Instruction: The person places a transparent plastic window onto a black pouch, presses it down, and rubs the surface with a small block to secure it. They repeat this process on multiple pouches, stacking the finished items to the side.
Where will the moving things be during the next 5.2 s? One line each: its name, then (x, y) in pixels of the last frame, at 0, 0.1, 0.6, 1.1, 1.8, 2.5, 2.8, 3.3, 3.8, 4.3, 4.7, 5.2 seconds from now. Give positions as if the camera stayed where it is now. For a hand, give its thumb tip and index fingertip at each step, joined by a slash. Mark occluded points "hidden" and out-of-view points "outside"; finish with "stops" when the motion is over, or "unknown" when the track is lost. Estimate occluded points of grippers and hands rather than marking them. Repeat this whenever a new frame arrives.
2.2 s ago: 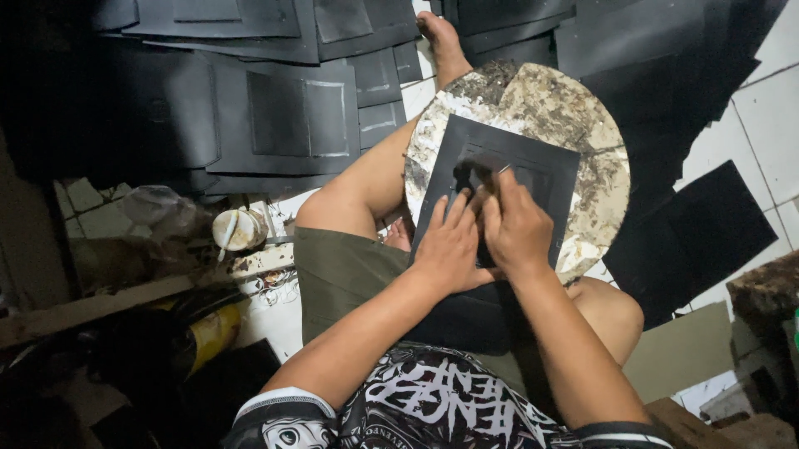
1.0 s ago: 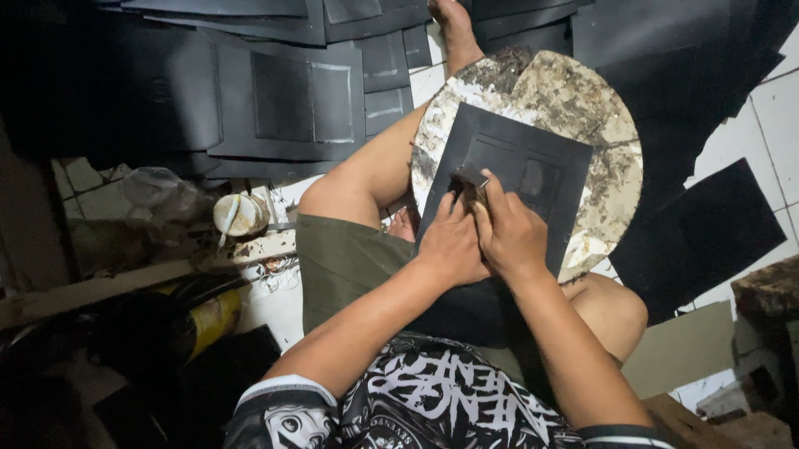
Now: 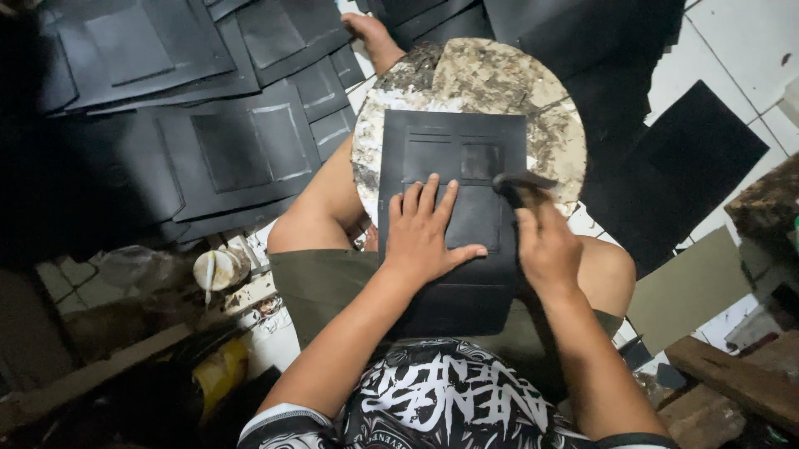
small hammer: (527, 193) (532, 192) (489, 193) (459, 187) (421, 185) (574, 325) (558, 351) (575, 337) stops
black leather pouch panel: (452, 224) (451, 226) (449, 225) (450, 227) (451, 224) (442, 237) (442, 242) (429, 250) (433, 265) (434, 268) (431, 262) (642, 199)
left hand: (484, 257)/(454, 184) (483, 257)/(453, 185) (453, 249)/(419, 191) (446, 253)/(412, 194) (442, 258)/(408, 197) (409, 312)/(410, 294) (399, 313)/(406, 296) (371, 326)/(385, 315) (384, 346)/(399, 323) (381, 347)/(396, 322) (411, 334)/(402, 309) (646, 261)/(632, 215)
right hand: (524, 209)/(531, 211) (524, 207)/(539, 190) (487, 208)/(500, 187) (457, 200)/(469, 175) (429, 201)/(429, 169) (573, 344)/(588, 334) (559, 362)/(577, 379) (516, 272)/(506, 288) (508, 277)/(498, 284) (508, 247)/(504, 233) (514, 246)/(538, 218) (741, 218)/(777, 205)

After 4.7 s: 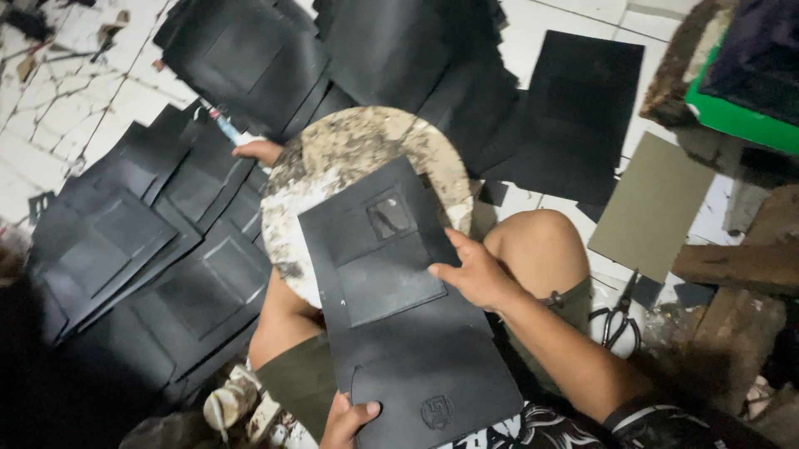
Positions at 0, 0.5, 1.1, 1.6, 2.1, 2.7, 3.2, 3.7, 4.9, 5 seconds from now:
black leather pouch panel: (403, 306) (555, 153) (573, 121) stops
black leather pouch panel: (162, 327) (162, 327) (162, 327) (162, 327) (162, 327) (162, 327) (162, 327) (172, 324) (132, 308) (106, 310)
left hand: (370, 392)/(369, 370) (520, 228)/(501, 191) (493, 296)/(470, 269) (453, 332)/(431, 310) (435, 394)/(424, 365) (361, 336)/(340, 310) (287, 320)/(242, 311) (180, 358)/(181, 380) (93, 348)/(92, 343) (79, 353)/(86, 346)
right hand: (432, 265)/(449, 227) (619, 134)/(643, 106) (553, 205)/(596, 169) (576, 201)/(591, 169) (576, 188)/(587, 165) (547, 219)/(562, 204) unknown

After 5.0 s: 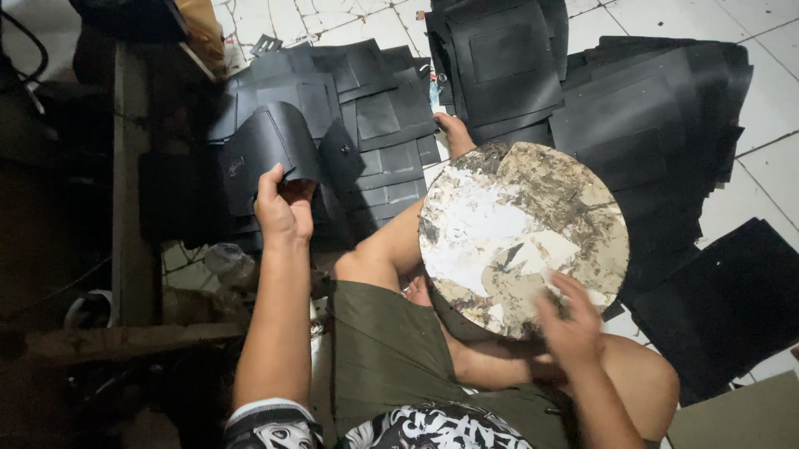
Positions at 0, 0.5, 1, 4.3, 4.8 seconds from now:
black leather pouch panel: (287, 150) (304, 172) (418, 194) (504, 298) (504, 298)
left hand: (280, 165)/(282, 164) (292, 192)/(295, 190) (467, 287)/(478, 273) outside outside
right hand: (539, 298)/(548, 278) (383, 199)/(385, 207) (522, 186)/(515, 160) unknown

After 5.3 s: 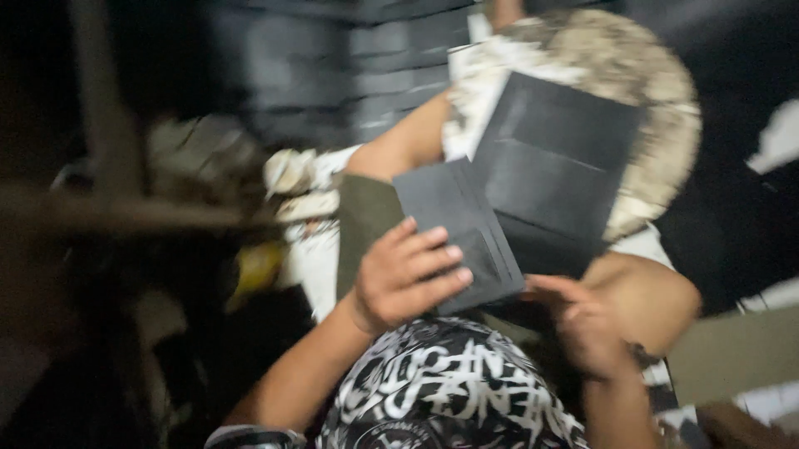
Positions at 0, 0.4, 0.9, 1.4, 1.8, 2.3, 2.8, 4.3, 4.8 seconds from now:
black card pocket with clear window: (459, 234) (551, 258) (546, 204) (550, 191) (563, 155) (563, 130) (560, 133) (564, 128) (564, 128)
left hand: (437, 288)/(462, 276) (485, 233)/(497, 198) (493, 184)/(492, 173) (491, 163)/(494, 162) (513, 134)/(508, 124) (515, 108)/(512, 103) (517, 106)/(516, 102) stops
right hand: (594, 294)/(542, 275) (576, 302)/(570, 281) (596, 241)/(601, 227) (611, 212)/(610, 203) (618, 171)/(622, 165) (611, 150)/(618, 145) (606, 158)/(610, 154) (611, 152)/(615, 148) (610, 151)/(616, 147)

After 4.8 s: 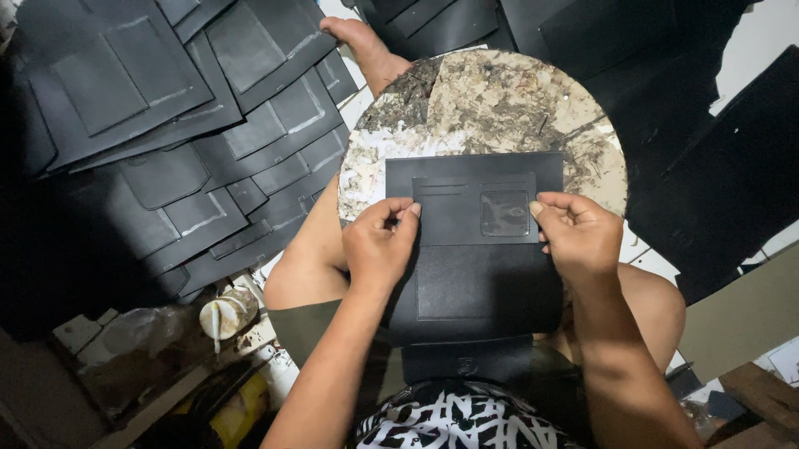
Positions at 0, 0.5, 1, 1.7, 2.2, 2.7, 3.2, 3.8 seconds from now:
left hand: (413, 210)/(409, 204) (414, 211)/(410, 206) (416, 210)/(410, 204) (415, 213)/(406, 205) (410, 240)/(399, 212) stops

